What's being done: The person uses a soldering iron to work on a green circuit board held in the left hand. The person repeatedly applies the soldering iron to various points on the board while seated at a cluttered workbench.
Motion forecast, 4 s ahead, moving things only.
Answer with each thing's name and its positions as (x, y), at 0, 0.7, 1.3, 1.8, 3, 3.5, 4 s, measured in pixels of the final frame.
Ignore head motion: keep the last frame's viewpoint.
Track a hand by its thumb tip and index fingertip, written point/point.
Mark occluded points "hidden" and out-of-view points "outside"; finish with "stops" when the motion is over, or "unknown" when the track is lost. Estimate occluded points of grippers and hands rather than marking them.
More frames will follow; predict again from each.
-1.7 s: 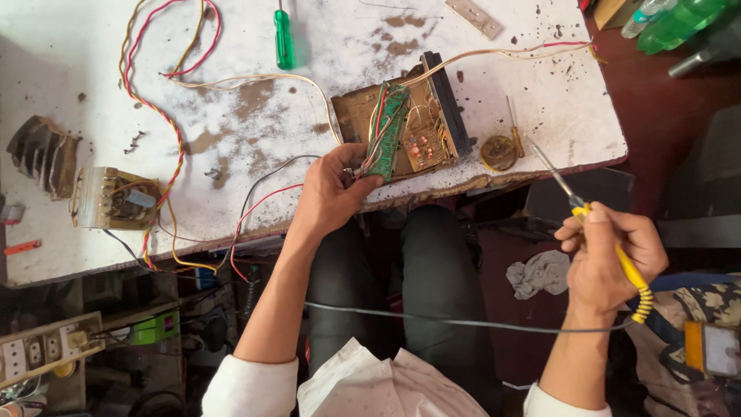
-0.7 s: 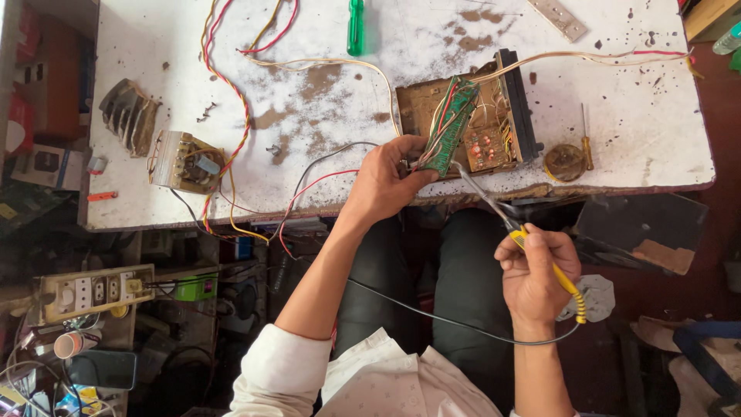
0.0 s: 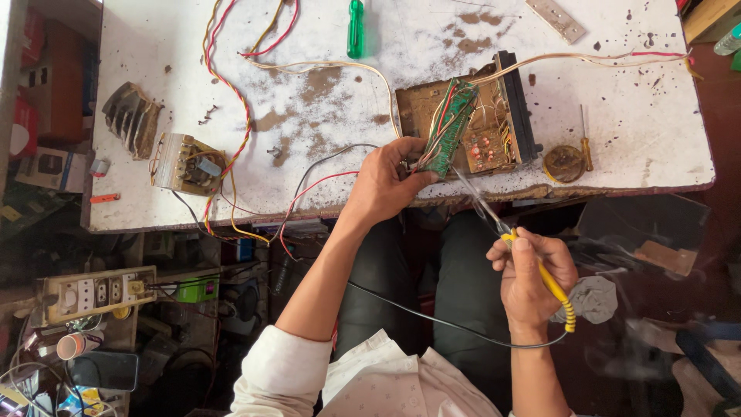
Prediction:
yellow-handled soldering iron: (509, 237) (510, 237) (507, 239) (614, 238) (510, 237) (538, 247) (545, 239)
right hand: (523, 242)/(522, 236) (527, 241)/(523, 237) (522, 245)/(523, 242) (636, 242)/(620, 239) (528, 239)/(520, 238) (555, 250)/(554, 253) (573, 241)/(571, 242)

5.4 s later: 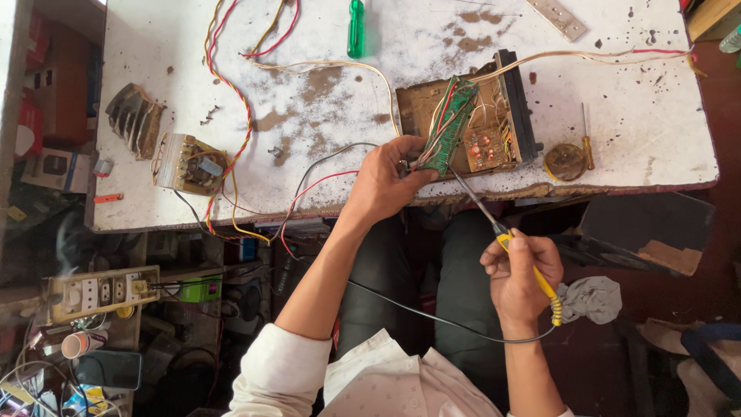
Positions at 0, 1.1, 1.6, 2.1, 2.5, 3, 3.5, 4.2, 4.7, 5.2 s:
yellow-handled soldering iron: (505, 239) (514, 233) (512, 232) (511, 237) (509, 237) (503, 240) (616, 239) (512, 234) stops
right hand: (520, 240)/(516, 236) (532, 235)/(527, 230) (529, 234)/(522, 233) (528, 236)/(521, 235) (527, 236)/(520, 237) (516, 248)/(518, 246) (639, 243)/(624, 245) (529, 234)/(524, 234) stops

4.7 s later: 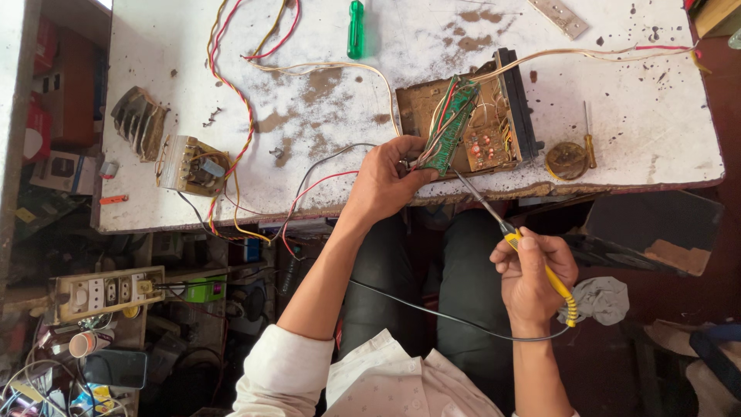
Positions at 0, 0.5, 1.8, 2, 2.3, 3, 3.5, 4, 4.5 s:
yellow-handled soldering iron: (513, 237) (511, 239) (561, 242) (511, 238) (512, 238) (509, 241) (529, 249) (564, 241) (511, 239)
right hand: (528, 241)/(525, 236) (529, 239)/(523, 238) (584, 244)/(572, 249) (529, 239)/(524, 239) (528, 239)/(524, 240) (526, 240)/(520, 244) (545, 254)/(544, 258) (585, 246)/(586, 248) (527, 240)/(524, 240)

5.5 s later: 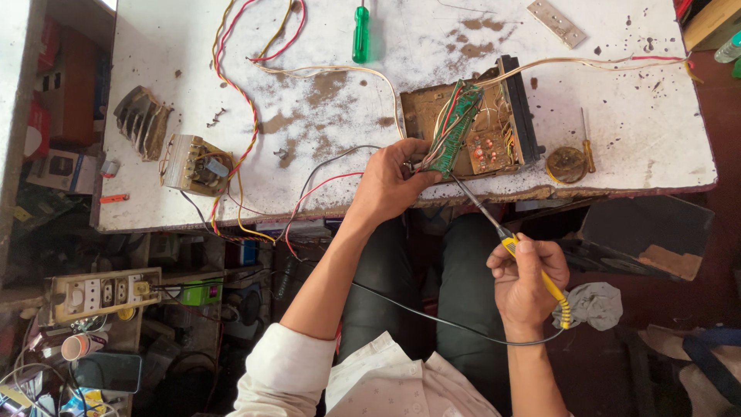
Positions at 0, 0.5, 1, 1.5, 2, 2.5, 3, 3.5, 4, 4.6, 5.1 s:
yellow-handled soldering iron: (509, 242) (511, 250) (615, 241) (510, 242) (506, 245) (518, 252) (599, 241) (513, 240) (507, 244) (576, 247) (569, 247)
right hand: (526, 243)/(523, 245) (523, 257)/(523, 255) (639, 244)/(617, 244) (527, 246)/(523, 244) (523, 247)/(517, 249) (529, 255)/(530, 255) (624, 243)/(622, 248) (529, 242)/(526, 244) (524, 245)/(521, 247) (600, 254)/(595, 261) (597, 250)/(576, 245)

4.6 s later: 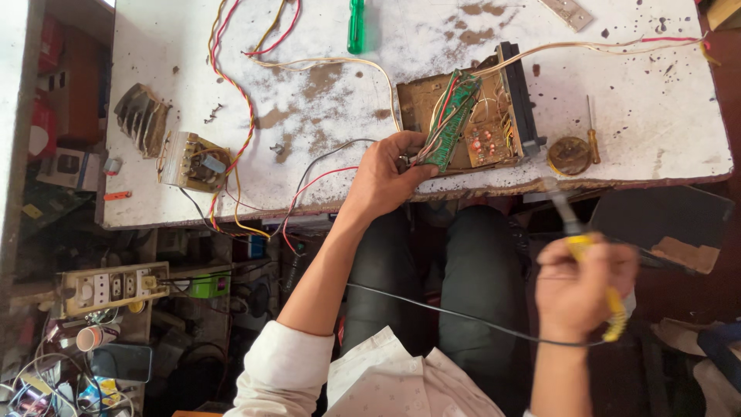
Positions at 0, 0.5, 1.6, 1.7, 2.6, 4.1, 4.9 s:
yellow-handled soldering iron: (579, 242) (572, 241) (515, 238) (513, 239) (507, 235) (655, 224) (518, 232)
right hand: (604, 249)/(599, 256) (601, 245)/(580, 239) (531, 240)/(526, 234) (528, 240)/(523, 233) (522, 238)/(517, 231) (691, 224)/(661, 228) (535, 231)/(527, 228)

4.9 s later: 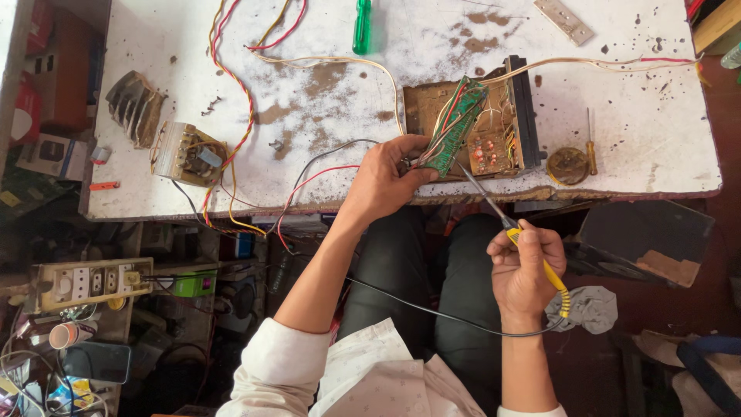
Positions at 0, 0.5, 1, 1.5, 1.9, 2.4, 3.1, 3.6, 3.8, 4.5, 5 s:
yellow-handled soldering iron: (514, 233) (507, 233) (562, 246) (544, 236) (516, 231) (507, 233) (641, 249) (520, 235) (514, 233) stops
right hand: (531, 232)/(523, 229) (525, 233)/(516, 229) (579, 254)/(579, 253) (562, 237)/(560, 234) (532, 228)/(526, 226) (522, 232)/(517, 231) (658, 252)/(634, 251) (536, 236)/(532, 232) (531, 234)/(526, 229) (527, 232)/(520, 232) (524, 237)/(522, 232)

